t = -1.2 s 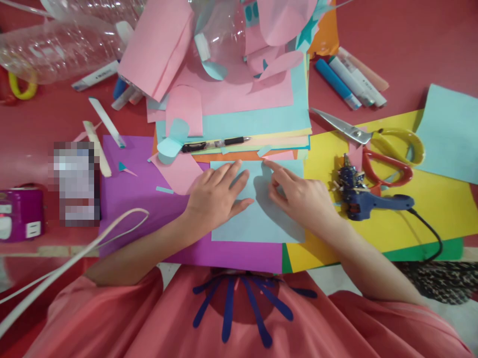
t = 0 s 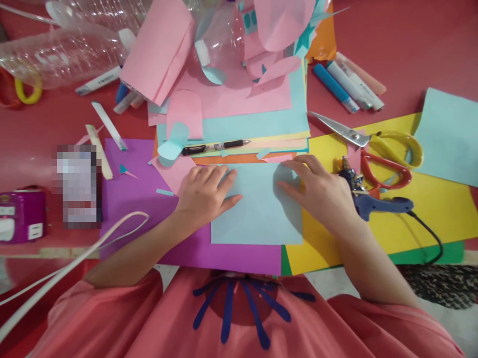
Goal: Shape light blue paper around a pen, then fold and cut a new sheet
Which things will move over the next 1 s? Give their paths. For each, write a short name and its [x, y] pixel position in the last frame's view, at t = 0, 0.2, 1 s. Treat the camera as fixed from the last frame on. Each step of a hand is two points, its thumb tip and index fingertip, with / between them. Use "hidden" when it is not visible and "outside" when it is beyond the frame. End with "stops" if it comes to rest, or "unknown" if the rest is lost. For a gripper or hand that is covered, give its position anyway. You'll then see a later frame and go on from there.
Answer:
light blue paper sheet: [256, 206] [256, 206] [250, 214]
left hand: [239, 193]/[234, 173] [243, 197]/[240, 175] [233, 181]/[246, 167]
right hand: [281, 181]/[284, 168] [275, 185]/[282, 168] [284, 174]/[273, 175]

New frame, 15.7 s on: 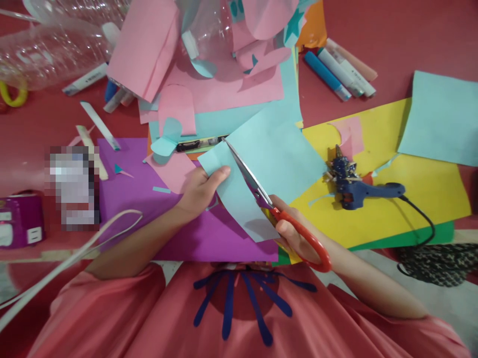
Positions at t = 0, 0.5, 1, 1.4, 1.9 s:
light blue paper sheet: [273, 159] [274, 152] [265, 138] [260, 137] [260, 137]
red and yellow handled scissors: [275, 211] [367, 141] [347, 115] [330, 93] [330, 93]
light blue paper strip: [238, 197] [257, 221] [252, 201] [242, 183] [235, 158]
left hand: [229, 165]/[223, 180] [251, 198]/[260, 186] [240, 176]/[249, 160] [232, 162]/[222, 173] [224, 146]/[223, 134]
right hand: [277, 221]/[254, 216] [338, 161]/[340, 141] unknown

